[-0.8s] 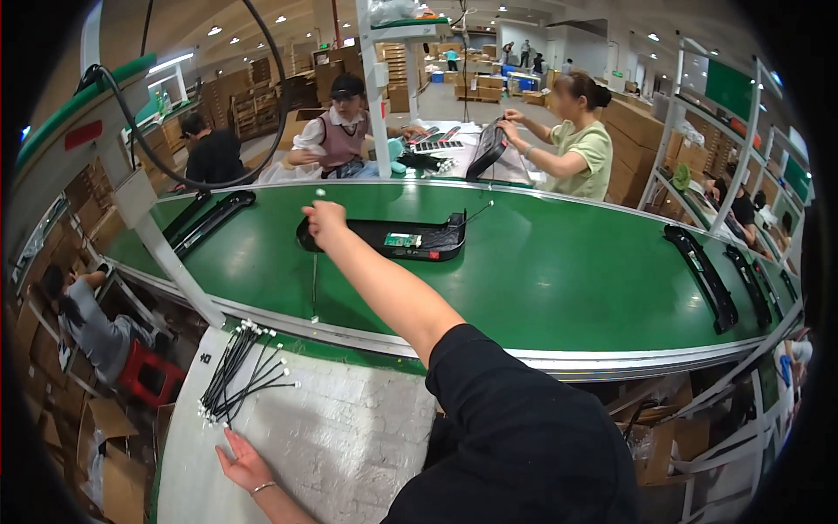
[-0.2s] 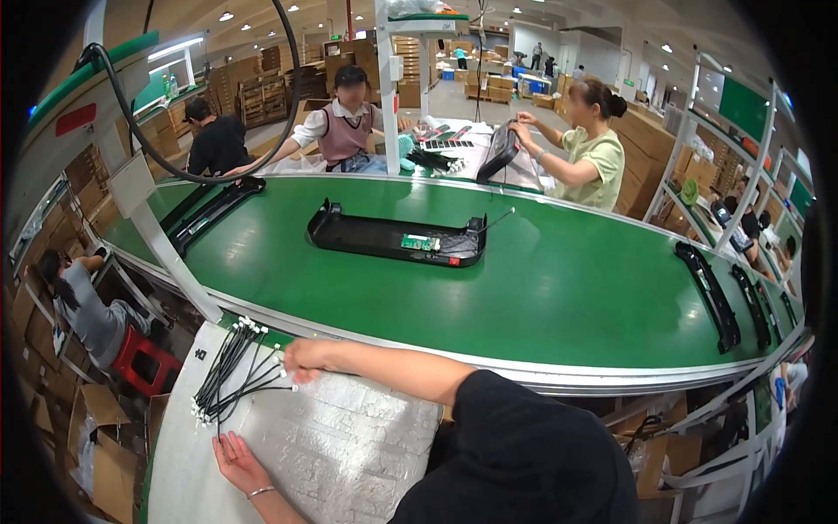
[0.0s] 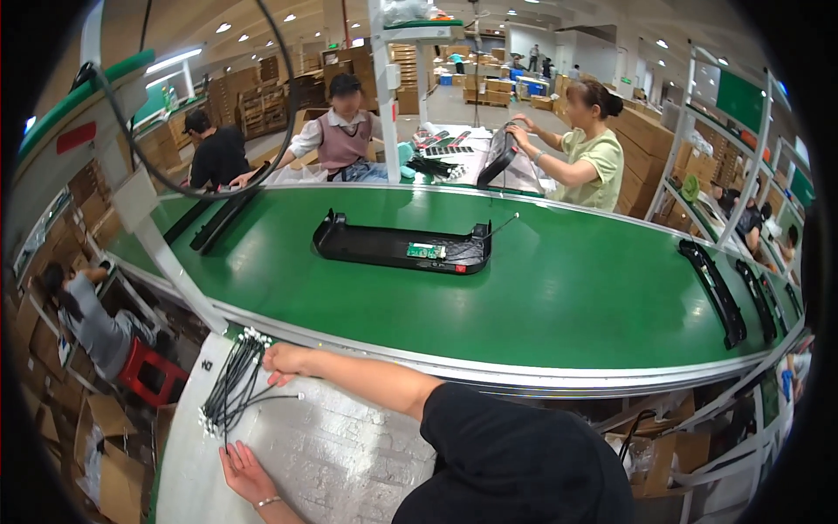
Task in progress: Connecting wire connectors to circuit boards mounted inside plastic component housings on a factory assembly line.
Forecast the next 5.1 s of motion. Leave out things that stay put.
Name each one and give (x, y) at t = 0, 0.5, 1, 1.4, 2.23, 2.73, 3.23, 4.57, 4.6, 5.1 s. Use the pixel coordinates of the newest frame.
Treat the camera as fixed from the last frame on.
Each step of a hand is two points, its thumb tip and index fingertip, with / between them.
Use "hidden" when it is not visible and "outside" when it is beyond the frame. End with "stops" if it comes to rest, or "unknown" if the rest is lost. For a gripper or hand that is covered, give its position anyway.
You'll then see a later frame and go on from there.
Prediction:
black wire with white connectors: (298, 317) (284, 344) (303, 399) (308, 398) (312, 403) (313, 411) (291, 363) (317, 405) (315, 407) (318, 395)
left hand: (217, 457)/(218, 445) (217, 456)/(220, 444) (246, 443)/(252, 445) (246, 446)/(253, 448) (249, 446)/(256, 454) (252, 447)/(258, 454) (249, 446)/(250, 445) (251, 447)/(252, 445) (252, 448)/(252, 445) (362, 421)/(431, 402)
right hand: (265, 365)/(264, 367) (283, 319)/(283, 322) (264, 443)/(267, 439) (263, 445)/(266, 441) (269, 446)/(270, 445) (270, 447)/(271, 446) (283, 331)/(276, 333) (270, 410)/(261, 403) stops

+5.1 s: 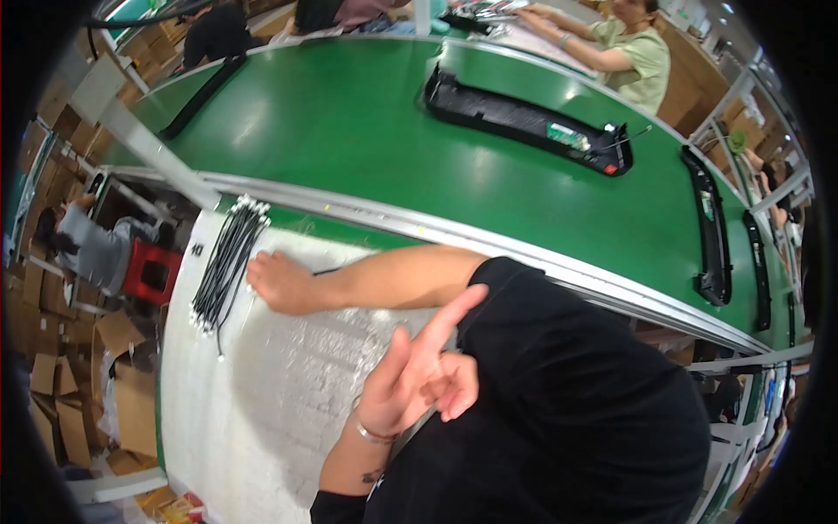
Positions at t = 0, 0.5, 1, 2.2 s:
left hand: (384, 324)/(469, 295) (395, 335)/(441, 306) (355, 285)/(431, 276) (385, 331)/(409, 365)

